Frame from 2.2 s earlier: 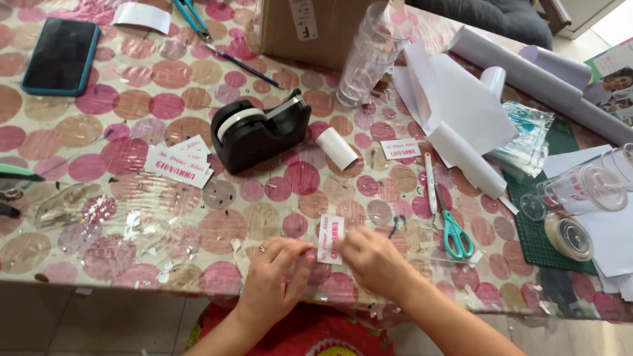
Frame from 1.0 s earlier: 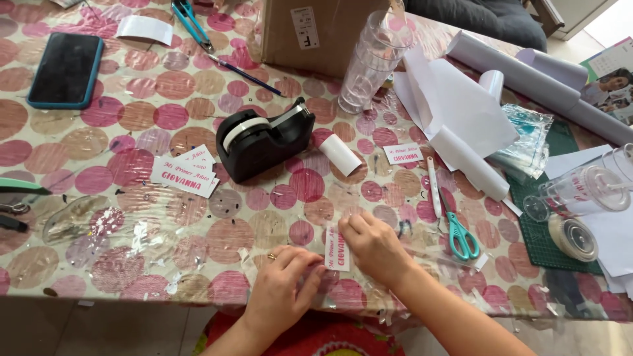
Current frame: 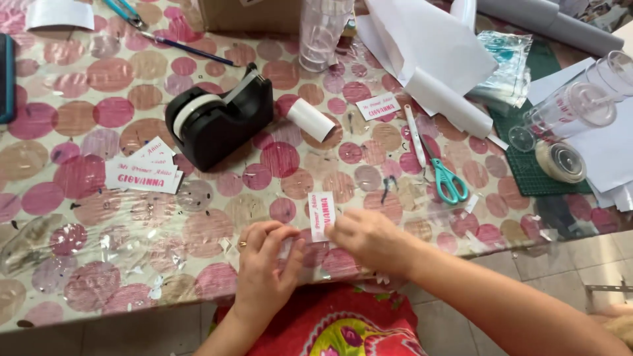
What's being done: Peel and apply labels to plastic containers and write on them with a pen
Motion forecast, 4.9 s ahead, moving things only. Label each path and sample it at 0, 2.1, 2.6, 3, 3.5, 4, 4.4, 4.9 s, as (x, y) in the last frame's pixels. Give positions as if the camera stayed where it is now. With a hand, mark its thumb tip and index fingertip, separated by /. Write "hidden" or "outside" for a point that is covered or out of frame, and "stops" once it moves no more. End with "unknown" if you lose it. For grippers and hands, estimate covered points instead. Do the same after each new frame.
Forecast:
clear plastic ruler: (420, 242) (457, 230) (457, 230) (457, 230) (457, 230) (435, 231) (434, 237) (409, 215)

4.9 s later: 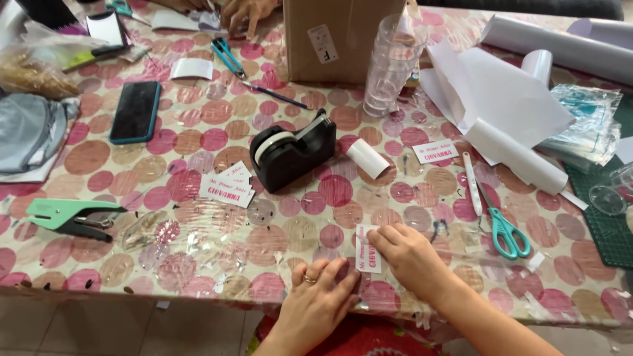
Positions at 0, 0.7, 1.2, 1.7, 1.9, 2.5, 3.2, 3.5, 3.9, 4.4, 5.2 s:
clear plastic ruler: (453, 254) (458, 261) (458, 255) (452, 259) (456, 265) (466, 259) (468, 260) (465, 264) (465, 258) (479, 246) (479, 246)
right hand: (383, 247)/(368, 235) (391, 252)/(371, 246) (389, 250)/(371, 243) (378, 262)/(367, 252) (384, 267)/(371, 262) (394, 258)/(379, 247) (395, 258)/(383, 251) (393, 265)/(381, 259) (392, 270)/(383, 264) (375, 231)/(367, 220) (373, 230)/(370, 233)

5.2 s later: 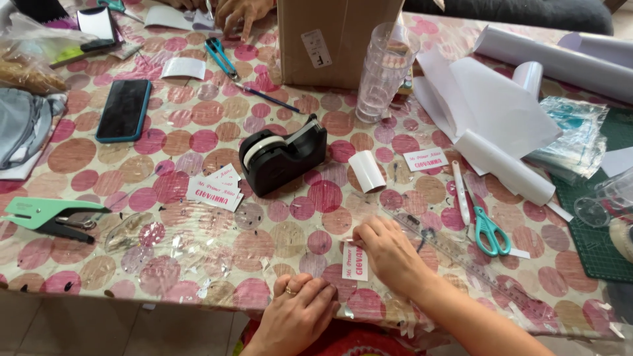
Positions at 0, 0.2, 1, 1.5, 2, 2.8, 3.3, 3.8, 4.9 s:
white label with pink lettering: (355, 260) (355, 263) (383, 203) (383, 204) (384, 200) (390, 217) (389, 217) (393, 213) (382, 194)
left hand: (336, 303)/(334, 289) (338, 303)/(334, 287) (384, 199)/(388, 191) (377, 208)/(382, 195) (376, 201)/(383, 199) (383, 209)/(388, 212) (382, 210)/(389, 206) (386, 213)/(388, 199) (382, 201)/(382, 193)
right hand: (360, 239)/(356, 241) (366, 256)/(362, 254) (401, 196)/(397, 178) (389, 201)/(392, 183) (396, 198)/(397, 181) (390, 201)/(390, 195) (392, 203)/(392, 199) (396, 200)/(404, 186) (389, 204)/(384, 196)

